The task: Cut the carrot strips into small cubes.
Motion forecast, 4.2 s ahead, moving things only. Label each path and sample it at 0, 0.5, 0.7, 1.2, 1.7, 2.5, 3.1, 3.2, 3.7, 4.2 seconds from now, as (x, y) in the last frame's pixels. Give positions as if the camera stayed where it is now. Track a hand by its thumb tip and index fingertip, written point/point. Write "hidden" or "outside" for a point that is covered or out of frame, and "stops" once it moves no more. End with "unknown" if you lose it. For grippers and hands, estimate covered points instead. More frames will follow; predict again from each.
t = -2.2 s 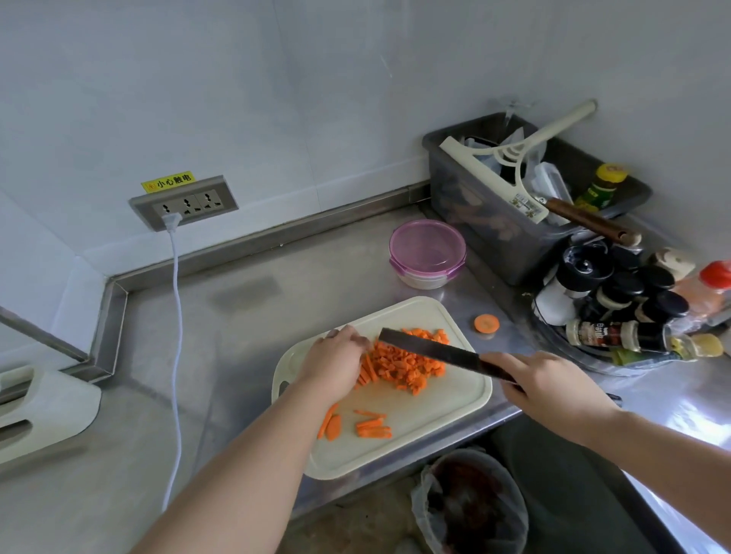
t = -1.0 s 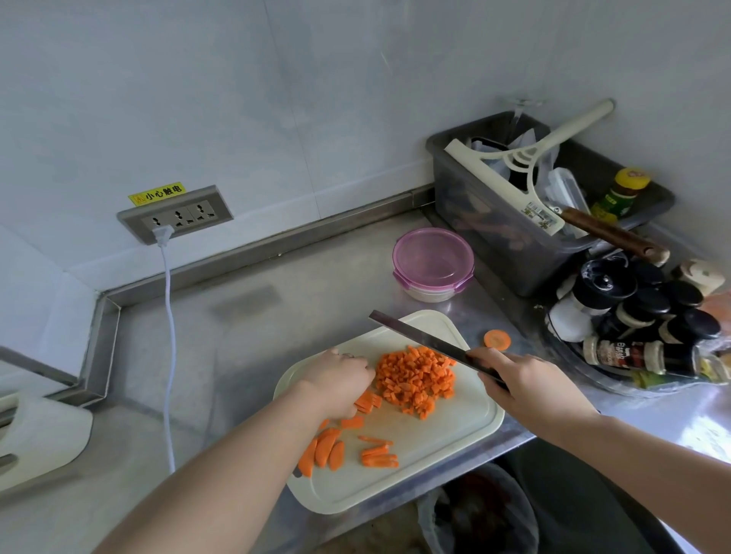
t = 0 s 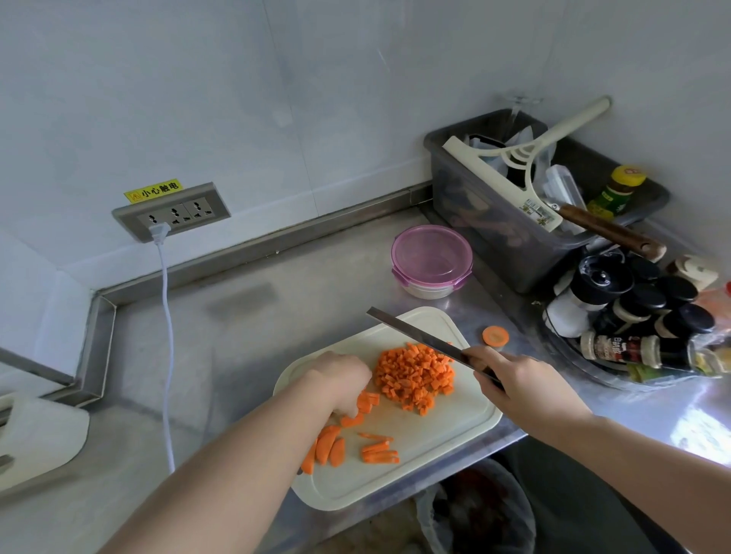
kitchen knife with black handle: (443, 346) (442, 345) (440, 347) (433, 361) (430, 364) (438, 364) (422, 380) (416, 381) (404, 384) (394, 402)
small bunch of carrot strips: (367, 402) (364, 401) (376, 420) (379, 442) (386, 442) (391, 419) (350, 418) (352, 418) (362, 392) (361, 394)
left hand: (353, 402)/(353, 389) (349, 404)/(345, 400) (364, 421)/(356, 419) (373, 444)/(370, 428) (386, 446)/(377, 424) (378, 401)/(384, 401) (352, 417)/(346, 388) (355, 418)/(352, 395) (368, 385)/(357, 379) (361, 391)/(353, 393)
right hand: (475, 368)/(462, 347) (474, 365)/(460, 344) (469, 365)/(456, 341) (468, 382)/(454, 358) (463, 382)/(449, 359) (469, 386)/(459, 362) (444, 398)/(429, 378) (439, 402)/(425, 384) (419, 399)/(417, 401) (413, 416)/(411, 417)

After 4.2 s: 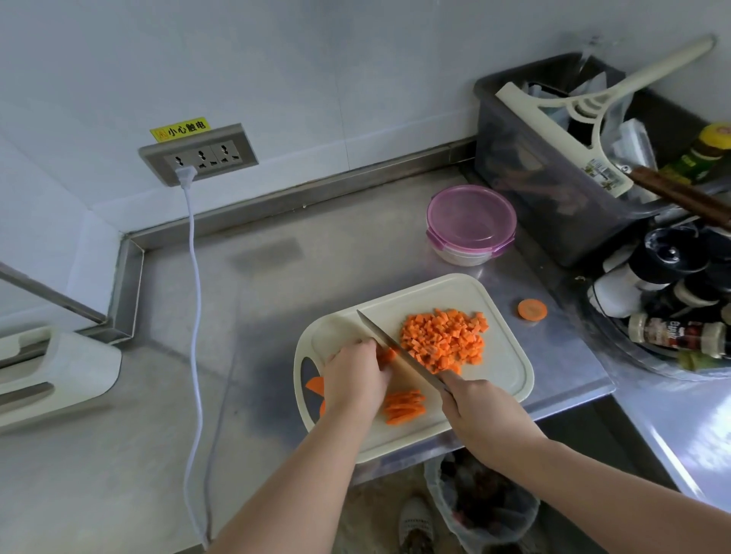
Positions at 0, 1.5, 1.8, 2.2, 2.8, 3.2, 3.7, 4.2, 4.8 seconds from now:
kitchen knife with black handle: (420, 368) (412, 369) (413, 372) (419, 371) (450, 349) (466, 339) (469, 335) (471, 332) (448, 353)
small bunch of carrot strips: (386, 356) (380, 359) (378, 360) (386, 354) (402, 339) (407, 338) hidden hidden hidden
left hand: (386, 353)/(377, 355) (380, 356)/(373, 355) (380, 356)/(374, 357) (387, 350)/(380, 353) (409, 342)/(401, 335) (413, 342)/(412, 328) (413, 329)/(415, 317) (430, 315)/(426, 313) (420, 421)/(409, 377)
right hand: (440, 383)/(436, 384) (437, 391)/(430, 387) (440, 398)/(430, 385) (441, 395)/(436, 394) (473, 368)/(470, 372) (491, 359)/(489, 371) (493, 358)/(499, 379) (496, 355)/(507, 377) (476, 373)/(489, 393)

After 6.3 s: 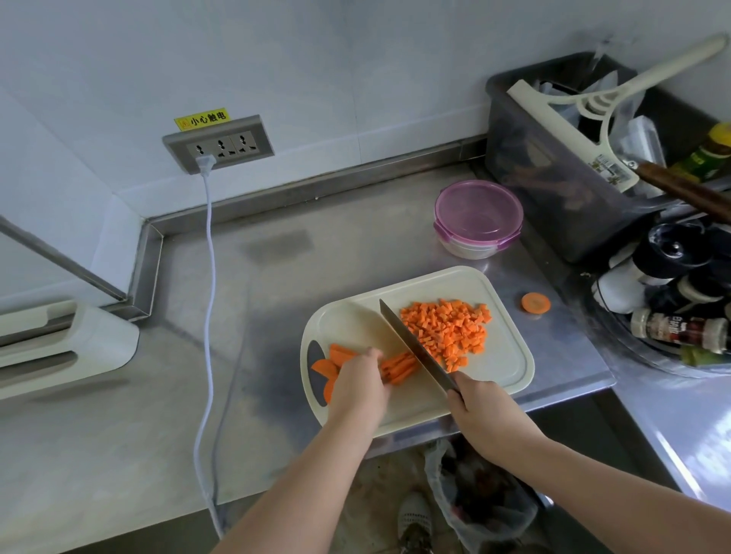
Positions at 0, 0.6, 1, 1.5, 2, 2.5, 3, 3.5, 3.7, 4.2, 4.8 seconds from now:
kitchen knife with black handle: (429, 361) (425, 363) (425, 363) (420, 356) (419, 354) (418, 349) (412, 359) (411, 360) (409, 361) (410, 355) (403, 363)
left hand: (382, 375)/(378, 346) (397, 374)/(380, 336) (398, 371)/(381, 334) (396, 360)/(388, 338) (393, 359)/(383, 330) (392, 357)/(386, 342) (390, 356)/(383, 352) (380, 362)/(386, 355) (388, 359)/(386, 357) (394, 353)/(387, 348) (390, 358)/(385, 358)
right hand: (448, 382)/(445, 394) (444, 384)/(435, 388) (442, 382)/(435, 388) (435, 378)/(434, 389) (433, 376)/(431, 386) (434, 368)/(437, 381) (429, 381)/(426, 384) (434, 405)/(423, 379) (441, 393)/(425, 380) (430, 376)/(427, 380) (432, 400)/(423, 388)

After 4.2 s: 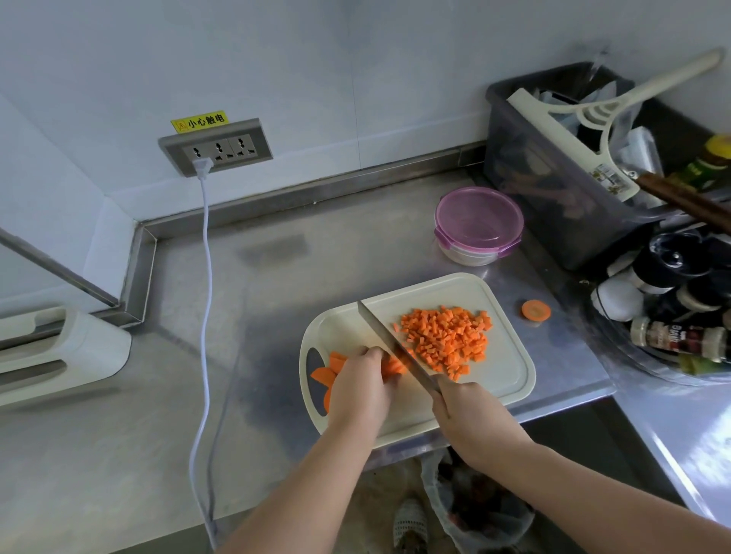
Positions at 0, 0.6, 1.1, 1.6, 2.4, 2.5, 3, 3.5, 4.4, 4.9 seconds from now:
kitchen knife with black handle: (412, 363) (405, 372) (414, 368) (403, 377) (399, 379) (401, 380) (423, 363) (451, 343) (455, 319) (411, 350)
left hand: (395, 361)/(388, 356) (391, 366)/(386, 365) (392, 364)/(391, 363) (378, 364)/(374, 359) (381, 373)/(372, 365) (384, 373)/(373, 364) (396, 355)/(389, 350) (364, 329)/(372, 323) (336, 333)/(353, 318) (331, 366)/(338, 347)
right hand: (433, 385)/(429, 389) (435, 409)/(424, 397) (434, 388)/(433, 404) (428, 405)/(418, 400) (431, 414)/(418, 396) (430, 412)/(417, 393) (444, 382)/(439, 387) (478, 356)/(469, 332) (470, 340)/(471, 356) (428, 369)/(434, 387)

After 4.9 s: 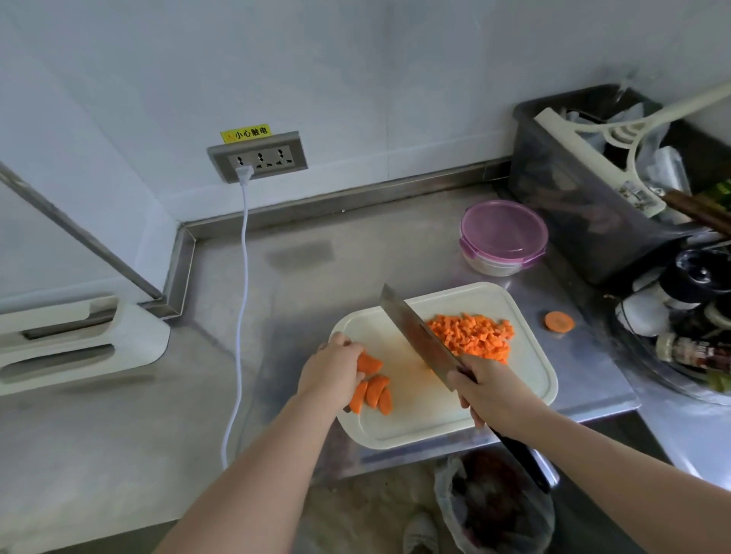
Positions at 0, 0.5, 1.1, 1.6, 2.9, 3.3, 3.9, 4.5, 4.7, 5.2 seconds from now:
kitchen knife with black handle: (435, 352) (442, 349) (434, 348) (427, 349) (446, 348) (451, 338) (420, 356) (433, 373) stops
half-round carrot slice: (368, 363) (378, 362) (378, 362) (378, 362) (381, 365) (376, 336) (385, 342) (406, 361) stops
left hand: (356, 365)/(362, 348) (370, 354)/(377, 353) (351, 395)/(353, 386) (362, 402)/(358, 395) (372, 361)/(378, 350) (369, 341)/(376, 328) (381, 341)/(378, 329) (411, 366)/(393, 338) (405, 361)/(391, 336) (400, 350)/(400, 349)
right hand: (452, 371)/(458, 388) (459, 370)/(462, 386) (451, 369)/(456, 385) (443, 370)/(445, 383) (460, 370)/(462, 382) (464, 359)/(466, 373) (432, 378)/(441, 391) (445, 395)/(444, 398) (441, 399)/(441, 399) (443, 396)/(438, 393)

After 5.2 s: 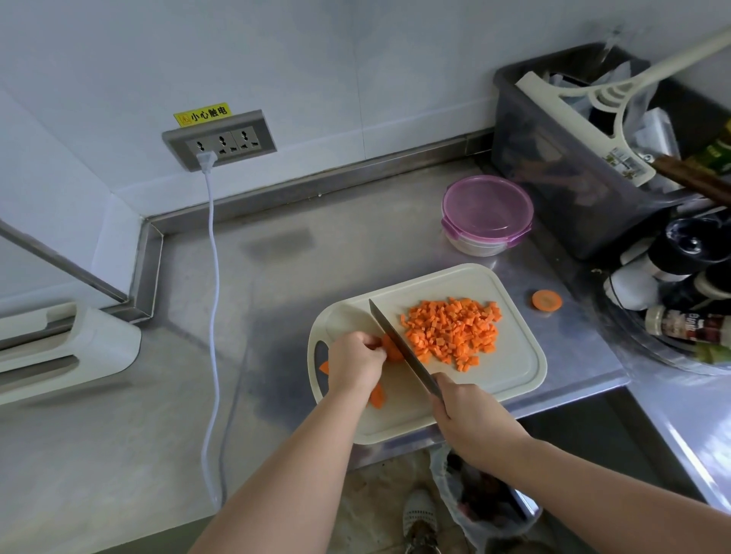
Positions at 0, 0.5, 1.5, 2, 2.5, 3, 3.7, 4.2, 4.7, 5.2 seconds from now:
kitchen knife with black handle: (415, 362) (410, 348) (399, 351) (405, 351) (397, 355) (395, 355) (394, 352) (391, 352) (396, 352) (383, 361)
left hand: (384, 340)/(385, 339) (382, 348)/(386, 344) (389, 349)/(384, 343) (385, 344)/(383, 341) (385, 346)/(384, 343) (384, 347)/(383, 342) (378, 348)/(383, 348) (380, 347)/(379, 344) (378, 349)/(379, 347) (305, 297)/(332, 287)
right hand: (430, 386)/(426, 383) (430, 376)/(420, 361) (441, 399)/(421, 366) (430, 381)/(419, 371) (428, 393)/(413, 371) (430, 395)/(416, 372) (419, 383)/(408, 370) (424, 390)/(411, 374) (423, 384)/(408, 370) (408, 385)/(404, 369)

